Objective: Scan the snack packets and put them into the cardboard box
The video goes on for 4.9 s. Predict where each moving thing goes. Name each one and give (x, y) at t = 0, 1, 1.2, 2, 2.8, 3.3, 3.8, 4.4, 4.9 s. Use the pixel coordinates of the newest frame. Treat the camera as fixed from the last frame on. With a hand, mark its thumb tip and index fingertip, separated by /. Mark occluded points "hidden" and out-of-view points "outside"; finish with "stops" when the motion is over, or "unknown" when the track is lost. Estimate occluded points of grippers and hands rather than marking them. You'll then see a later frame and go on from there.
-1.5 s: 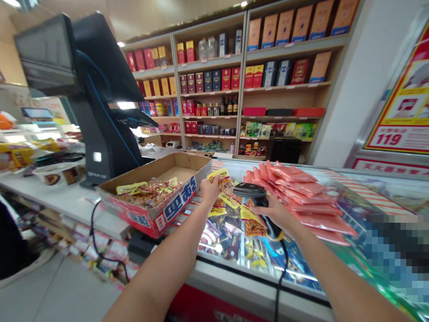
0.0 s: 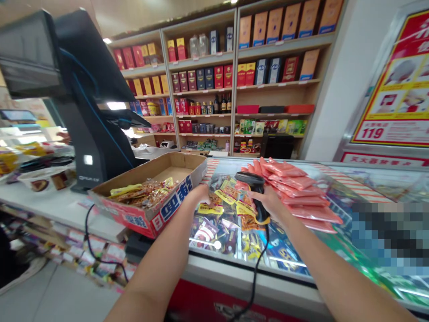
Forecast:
black handheld barcode scanner: (255, 190) (251, 195) (250, 196) (228, 181) (253, 184) (256, 194) (254, 194) (254, 195) (236, 185)
yellow-topped clear snack packet: (211, 205) (224, 183) (222, 182) (192, 158) hidden hidden hidden hidden hidden
yellow-topped clear snack packet: (227, 193) (227, 193) (227, 193) (227, 193) (227, 193) (229, 198) (232, 184) (231, 185) (196, 171)
left hand: (214, 202)/(213, 192) (223, 185)/(223, 181) (222, 185)/(222, 180) (190, 161)/(186, 154) (226, 182)/(219, 178) (229, 193)/(224, 189) (227, 183)/(224, 179) (226, 183)/(225, 178) (196, 165)/(190, 159)
right hand: (245, 193)/(252, 199) (240, 200)/(247, 206) (240, 201)/(247, 206) (218, 189)/(225, 189) (242, 189)/(248, 192) (246, 198)/(251, 200) (245, 199)/(252, 203) (244, 200)/(248, 200) (226, 192)/(231, 194)

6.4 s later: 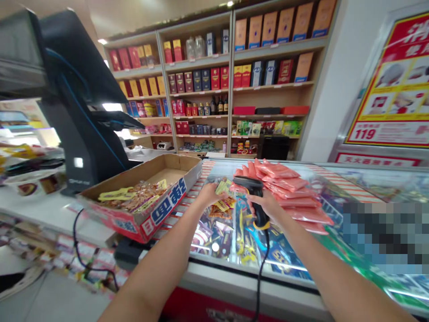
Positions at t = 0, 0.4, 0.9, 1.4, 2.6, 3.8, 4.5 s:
black handheld barcode scanner: (253, 193) (251, 196) (252, 195) (251, 196) (244, 190) (243, 194) (212, 184)
yellow-topped clear snack packet: (221, 208) (221, 208) (221, 208) (221, 208) (223, 205) (212, 178) (149, 165)
left hand: (225, 198)/(219, 193) (222, 191)/(217, 187) (223, 187)/(217, 187) (221, 187)/(216, 186) (228, 203)/(216, 194) (214, 185)/(206, 176) (158, 171)/(131, 153)
right hand: (244, 197)/(249, 200) (241, 200)/(246, 200) (242, 199)/(248, 205) (241, 199)/(246, 203) (233, 194)/(239, 195) (234, 201)/(242, 202) (202, 191)/(209, 191)

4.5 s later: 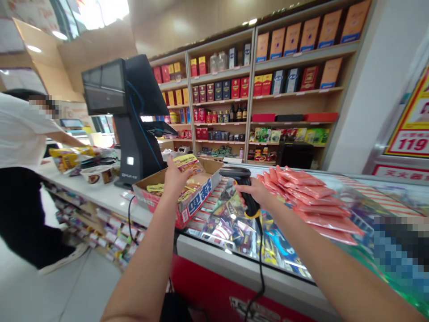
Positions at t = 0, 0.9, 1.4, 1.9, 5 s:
black handheld barcode scanner: (241, 183) (274, 198) (308, 187) (316, 199) (295, 194)
yellow-topped clear snack packet: (188, 165) (194, 194) stops
pink snack packet: hidden hidden (281, 179) (287, 171) (257, 187)
left hand: (193, 170)/(173, 154) (219, 185)/(222, 188) unknown
right hand: (233, 188)/(237, 189) (264, 199)/(268, 203) (295, 190)/(297, 196) (304, 203)/(306, 210) (285, 196)/(289, 202)

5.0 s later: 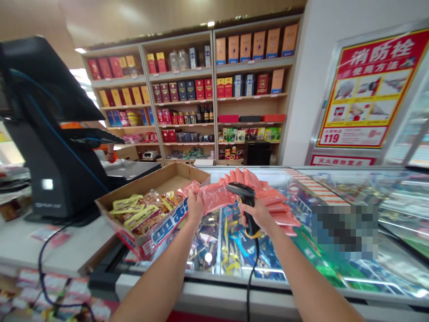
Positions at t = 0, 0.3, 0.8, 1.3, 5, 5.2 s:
black handheld barcode scanner: (246, 199) (243, 201) (232, 196) (209, 189) (216, 185) (235, 189)
pink snack packet: (213, 196) (211, 196) (199, 191) (189, 187) hidden (185, 191)
right hand: (237, 203)/(242, 208) (235, 207)/(241, 212) (223, 200)/(228, 204) (198, 192)/(205, 192) (206, 187)/(212, 189) (225, 189)/(230, 197)

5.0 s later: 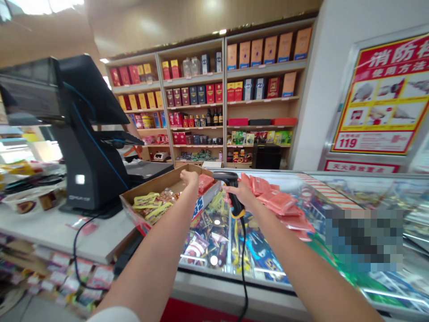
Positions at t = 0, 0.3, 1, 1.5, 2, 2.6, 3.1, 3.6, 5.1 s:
black handheld barcode scanner: (231, 186) (249, 191) (259, 191) (249, 201) (245, 206) (247, 202) (226, 187) (231, 192) (253, 196)
pink snack packet: hidden (236, 190) (244, 186) (224, 193) (224, 190) (223, 191) (211, 186) (201, 182) (198, 182)
right hand: (221, 188)/(226, 190) (239, 190)/(243, 198) (250, 191)/(253, 199) (242, 209)/(249, 211) (240, 212)/(246, 216) (241, 208)/(246, 212) (217, 192)/(223, 193) (222, 195)/(227, 196) (243, 198)/(250, 205)

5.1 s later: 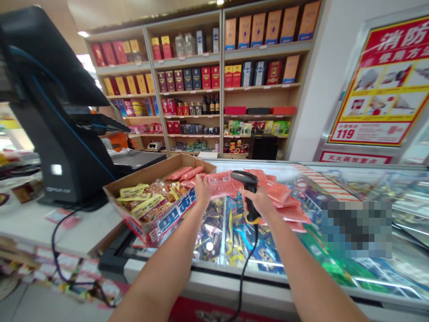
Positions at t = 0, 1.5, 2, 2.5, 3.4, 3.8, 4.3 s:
black handheld barcode scanner: (248, 188) (209, 173) (244, 184) (243, 186) (238, 191) (238, 191) (221, 178)
pink snack packet: (219, 184) hidden (192, 173) (192, 173) (192, 173) (192, 173) hidden
pink snack packet: hidden hidden (228, 185) (225, 182) (218, 175) (217, 176) (198, 160)
right hand: (237, 190)/(244, 197) (199, 174)/(206, 177) (233, 183)/(240, 190) (232, 185)/(238, 192) (230, 196)/(237, 201) (230, 195)/(237, 203) (211, 181)/(217, 184)

